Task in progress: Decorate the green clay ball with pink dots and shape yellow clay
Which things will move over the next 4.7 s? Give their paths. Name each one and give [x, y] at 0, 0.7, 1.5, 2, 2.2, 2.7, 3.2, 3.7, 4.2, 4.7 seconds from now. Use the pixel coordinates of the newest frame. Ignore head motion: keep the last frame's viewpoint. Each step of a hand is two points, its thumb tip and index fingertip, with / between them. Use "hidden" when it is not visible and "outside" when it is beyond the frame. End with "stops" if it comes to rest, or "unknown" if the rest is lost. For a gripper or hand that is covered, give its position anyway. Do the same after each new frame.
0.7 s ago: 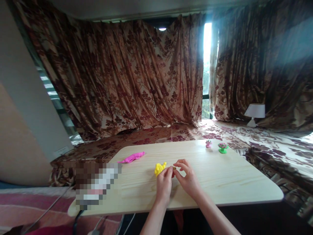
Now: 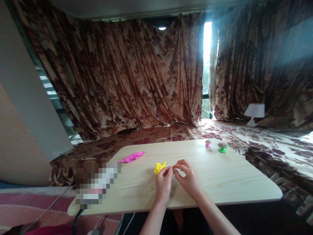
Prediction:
left hand: [173, 168]/[174, 167] [174, 169]/[175, 165] [172, 168]/[172, 165] [168, 167]/[170, 163] [168, 168]/[170, 163] [163, 166]/[170, 162] [165, 166]/[172, 161] stops
right hand: [177, 170]/[174, 169] [179, 168]/[176, 166] [177, 167]/[172, 165] [172, 176]/[166, 165] [170, 177]/[166, 166] [172, 176]/[167, 166] [170, 177]/[165, 168] [173, 173]/[169, 164] [172, 174]/[167, 165] [171, 176]/[167, 167]

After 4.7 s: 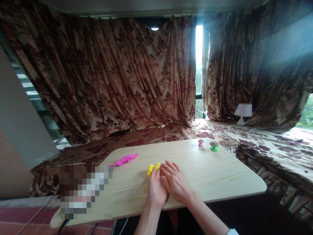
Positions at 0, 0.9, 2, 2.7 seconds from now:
left hand: [159, 168]/[164, 162] [160, 168]/[167, 164] [165, 168]/[172, 167] unknown
right hand: [164, 178]/[160, 168] [165, 177]/[161, 167] [197, 151]/[195, 150] [220, 142]/[219, 141]

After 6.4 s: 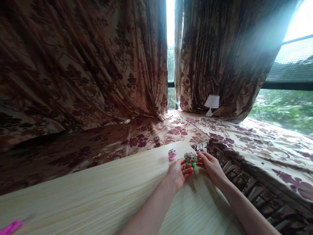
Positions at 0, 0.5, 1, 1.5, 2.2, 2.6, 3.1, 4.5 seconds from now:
left hand: [186, 161]/[188, 161] [180, 156]/[179, 155] [182, 148]/[184, 145] [183, 153]/[186, 154] [183, 154]/[187, 156] [183, 154]/[188, 155] [184, 154]/[188, 156] [184, 157]/[187, 162]

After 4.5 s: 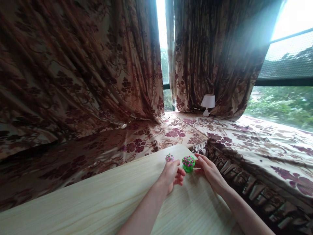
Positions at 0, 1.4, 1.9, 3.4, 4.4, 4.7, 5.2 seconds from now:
green clay mushroom with pink dots: [189, 163] [190, 164] [189, 164] [190, 172] stops
left hand: [182, 162]/[185, 167] [186, 158]/[184, 163] [182, 157]/[184, 162] outside outside outside outside
right hand: [199, 157]/[194, 155] [198, 158]/[193, 155] [199, 158]/[193, 155] outside outside outside outside

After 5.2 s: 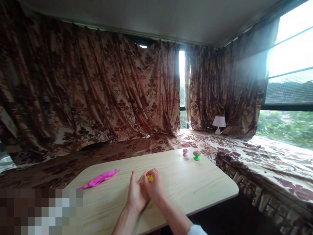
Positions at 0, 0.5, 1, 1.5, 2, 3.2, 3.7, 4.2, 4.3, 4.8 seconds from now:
yellow clay lump: [150, 178] [141, 184] [144, 179] [152, 181] hidden hidden [145, 187] [148, 187] [147, 190] [141, 189]
left hand: [138, 172]/[149, 170] [144, 173]/[151, 171] [133, 173]/[146, 174] [130, 178]/[144, 171] [141, 175]/[151, 176] [143, 175]/[154, 176] [146, 176]/[149, 181] [144, 178]/[143, 169] [143, 177]/[143, 170] [143, 174]/[151, 175]
right hand: [146, 176]/[145, 178] [144, 176]/[142, 175] [146, 177]/[146, 170] [145, 179]/[148, 184] [144, 179]/[144, 172] [144, 180]/[143, 183] [148, 177]/[147, 170] [147, 176]/[143, 183] [146, 178]/[143, 188] [144, 179]/[143, 174]

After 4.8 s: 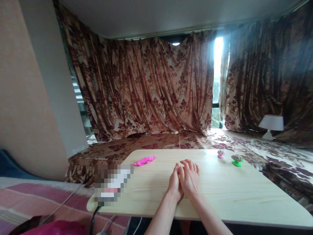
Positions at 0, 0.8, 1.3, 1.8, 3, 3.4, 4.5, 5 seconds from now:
yellow clay lump: [179, 176] [187, 172] [180, 176] [181, 174] [208, 187] [193, 178] [190, 179] hidden
left hand: [180, 164]/[187, 166] [170, 163]/[178, 160] [180, 164]/[188, 166] [175, 163]/[184, 169] [182, 178]/[183, 175] [182, 177]/[183, 175] [177, 173]/[180, 174] [176, 173]/[180, 173]
right hand: [181, 168]/[180, 164] [182, 170]/[182, 173] [182, 168]/[181, 165] [185, 166]/[184, 161] [208, 181]/[202, 175] [190, 179]/[189, 171] [188, 180]/[188, 173] [188, 191]/[183, 181]

